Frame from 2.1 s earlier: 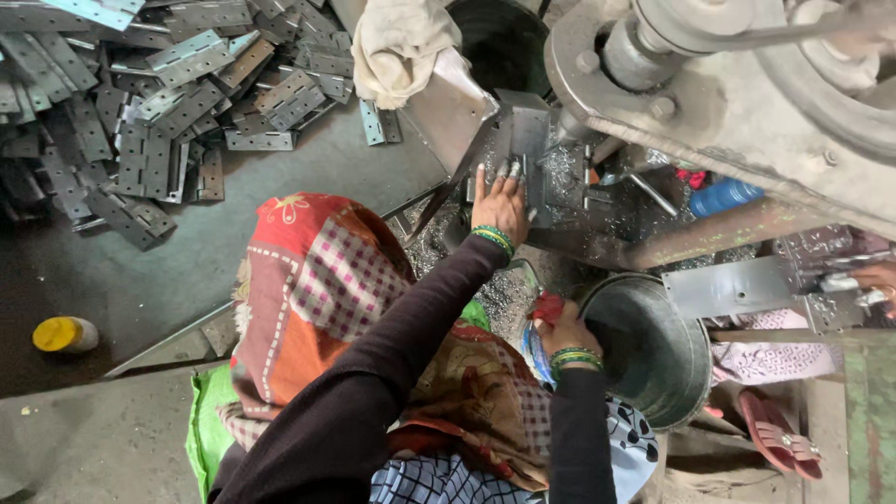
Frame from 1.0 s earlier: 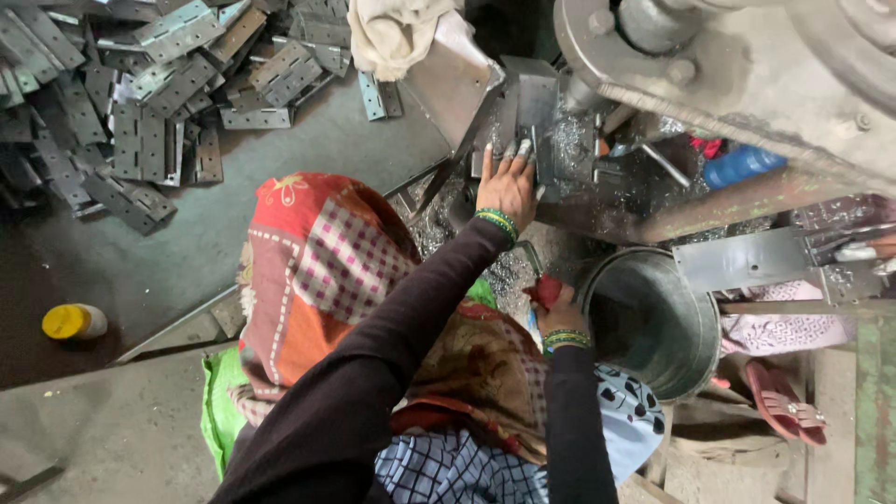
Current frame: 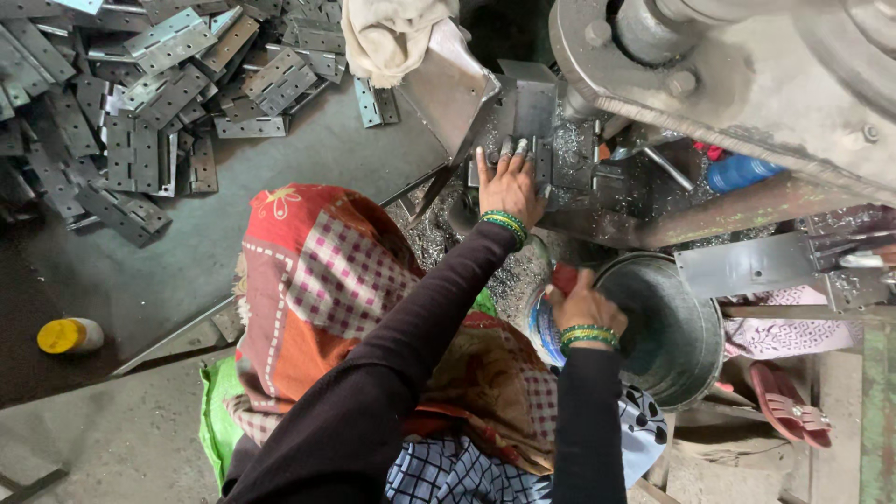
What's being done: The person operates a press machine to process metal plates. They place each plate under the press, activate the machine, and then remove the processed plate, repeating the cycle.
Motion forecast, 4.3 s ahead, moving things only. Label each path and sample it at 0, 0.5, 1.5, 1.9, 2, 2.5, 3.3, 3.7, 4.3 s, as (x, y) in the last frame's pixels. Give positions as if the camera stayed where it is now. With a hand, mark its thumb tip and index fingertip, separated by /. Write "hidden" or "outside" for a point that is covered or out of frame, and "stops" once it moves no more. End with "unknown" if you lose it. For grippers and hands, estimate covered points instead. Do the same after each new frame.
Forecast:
crank lever with red cloth-wrapped handle: (563, 277) (563, 280) (554, 290) (546, 295) stops
steel hinge plate: (512, 164) (511, 160) (511, 147) (513, 149) (514, 147) (517, 136) (528, 113) hidden hidden
left hand: (542, 199)/(528, 156) (532, 192)/(526, 156) (523, 173)/(527, 150) (525, 179)/(527, 154) (521, 176)/(525, 149) (527, 158)/(530, 137) (523, 172)/(527, 150) (522, 183)/(528, 146) (395, 122)/(386, 93)
right hand: (552, 292)/(583, 285) (557, 300)/(586, 287) (543, 296)/(571, 286) (537, 308)/(570, 286) (530, 310)/(564, 285) (528, 307)/(561, 284) (539, 312)/(567, 284) (531, 306)/(564, 283) (533, 309)/(562, 285)

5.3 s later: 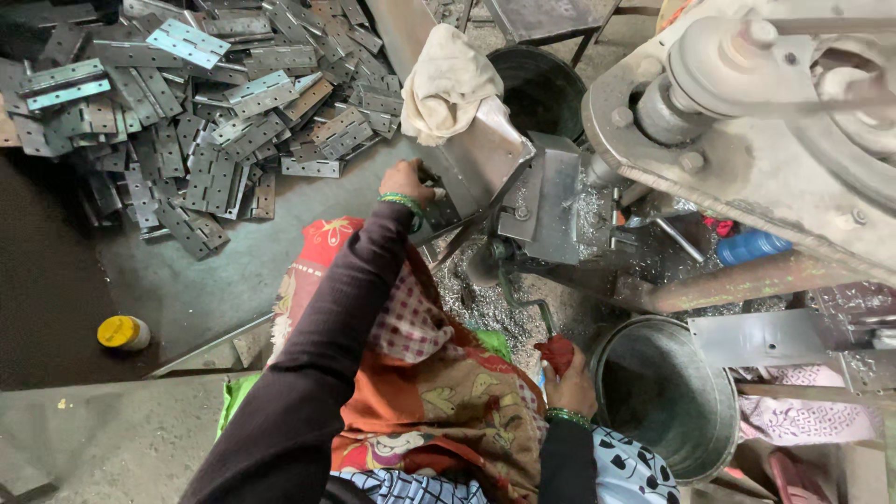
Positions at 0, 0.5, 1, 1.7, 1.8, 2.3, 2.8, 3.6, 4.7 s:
bluish steel hinge plate: (437, 204) (460, 211) (543, 243) (537, 220) (535, 220) (539, 209) (538, 197) (543, 184) (557, 237)
left hand: (443, 194)/(425, 173) (463, 206)/(459, 194) (541, 272)/(557, 241) (545, 247)/(546, 222) (540, 248)/(544, 223) (541, 232)/(550, 206) (542, 221)/(547, 200) (556, 208)/(556, 180) (561, 267)/(559, 241)

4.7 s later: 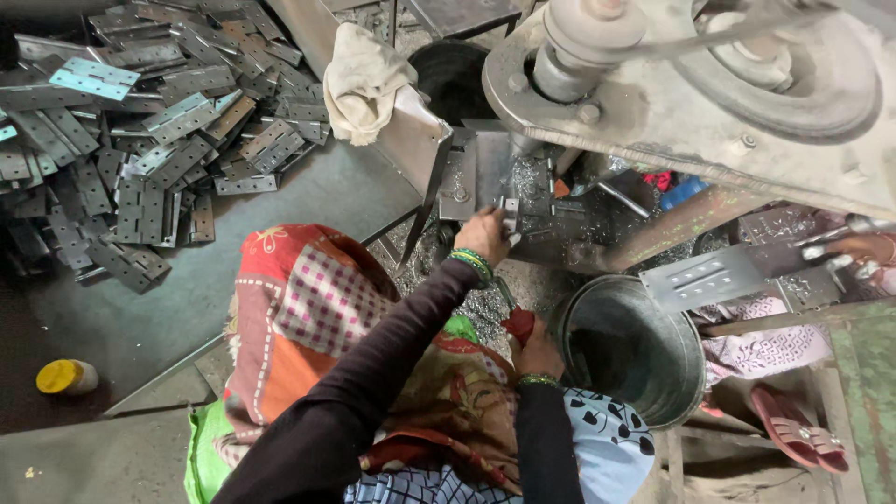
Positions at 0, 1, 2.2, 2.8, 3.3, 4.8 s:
crank lever with red cloth-wrapped handle: (518, 323) (537, 304) (523, 327) stops
bluish steel hinge plate: (500, 214) (489, 125) hidden hidden hidden hidden
steel hinge plate: hidden hidden (289, 138) (427, 213) (454, 207) (480, 200)
left hand: (510, 243)/(504, 219) (499, 221)/(491, 194) (304, 145)/(299, 150) (411, 212)/(398, 202) (440, 219)/(438, 216) (495, 223)/(489, 197)
right hand: (510, 338)/(537, 314) (529, 320)/(554, 292) (516, 343)/(540, 316) (514, 343)/(537, 316) (515, 347)/(538, 319) (512, 337)/(541, 316)

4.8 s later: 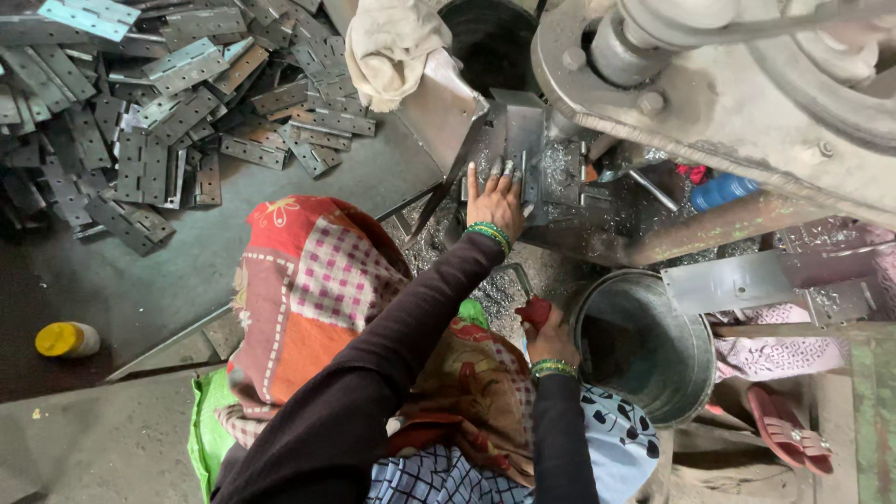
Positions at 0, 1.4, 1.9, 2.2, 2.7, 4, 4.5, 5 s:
crank lever with red cloth-wrapped handle: (535, 311) (551, 300) (545, 307) (534, 312) (546, 305) (538, 307) (529, 309) (530, 310)
steel hinge plate: (504, 181) (506, 165) (508, 159) (506, 157) (505, 161) (518, 213) (511, 141) (511, 180)
left hand: (517, 206)/(514, 177) (514, 182)/(518, 158) (511, 181)/(516, 159) (510, 178)/(517, 156) (509, 189)/(515, 165) (501, 239)/(508, 211) (528, 167)/(517, 147) (515, 193)/(513, 171)
right hand: (523, 324)/(554, 305) (542, 317)/(571, 303) (538, 319)/(564, 302) (524, 320)/(554, 306) (535, 317)/(561, 306) (526, 323)/(558, 298) stops

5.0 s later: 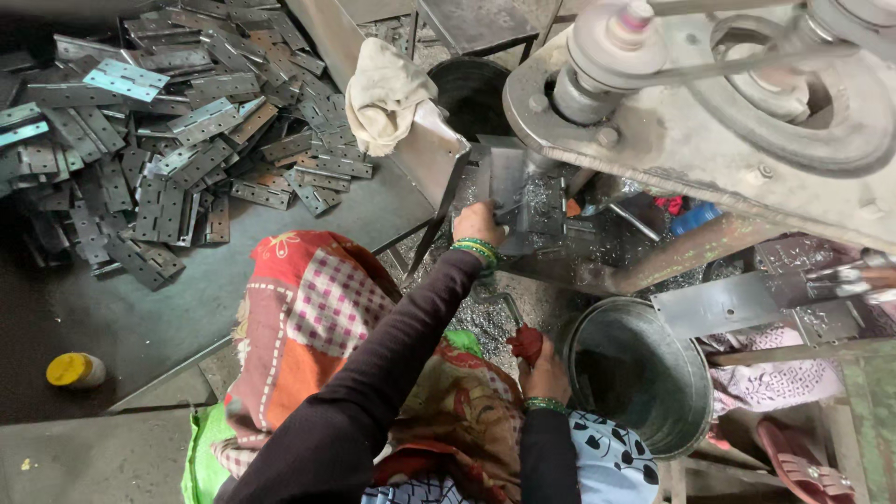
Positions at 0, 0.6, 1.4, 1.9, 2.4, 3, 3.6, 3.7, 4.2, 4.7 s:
steel hinge plate: (498, 217) (492, 236) (491, 220) (491, 220) (491, 219) (491, 220) (490, 218) (491, 217) (491, 217) (492, 208)
left hand: (503, 229)/(501, 209) (518, 262)/(492, 218) (514, 242)/(504, 209) (504, 247)/(502, 215) (501, 245)/(500, 226) (499, 244)/(501, 222) (499, 242)/(499, 223) (500, 239)/(502, 215) (496, 244)/(499, 220) (503, 230)/(504, 211)

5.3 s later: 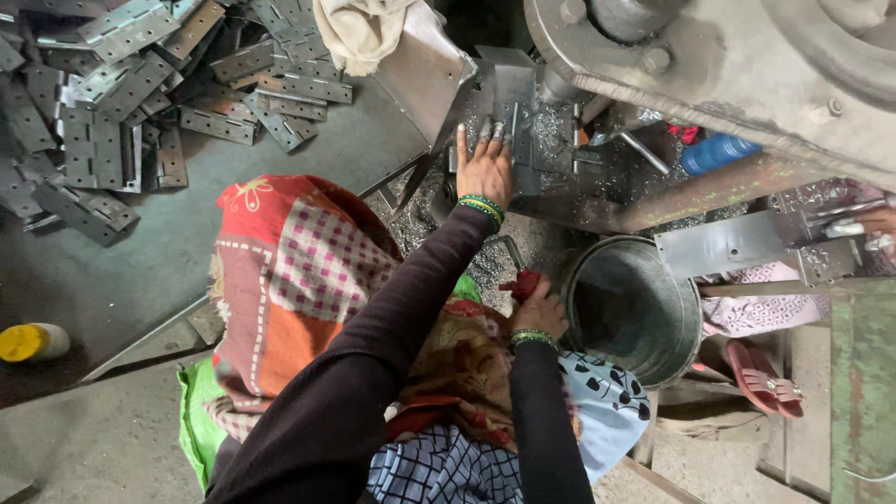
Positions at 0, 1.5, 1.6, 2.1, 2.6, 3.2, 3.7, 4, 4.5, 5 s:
steel hinge plate: (496, 133) (508, 101) (513, 89) hidden hidden hidden hidden hidden hidden hidden
steel hinge plate: (312, 88) (312, 88) (312, 88) (312, 88) (328, 97) (350, 110) (348, 130) (362, 125) (371, 150) (383, 160)
left hand: (499, 164)/(502, 140) (495, 171)/(503, 150) (510, 156)/(511, 119) (416, 136)/(416, 131) (347, 91)/(348, 87) (356, 108)/(349, 102) (359, 131)/(355, 119) (361, 124)/(361, 117) (384, 147)/(371, 145) (388, 150)/(379, 148)
right hand: (508, 295)/(547, 275) (533, 293)/(558, 264) (532, 294)/(558, 267) (512, 294)/(539, 267) stops

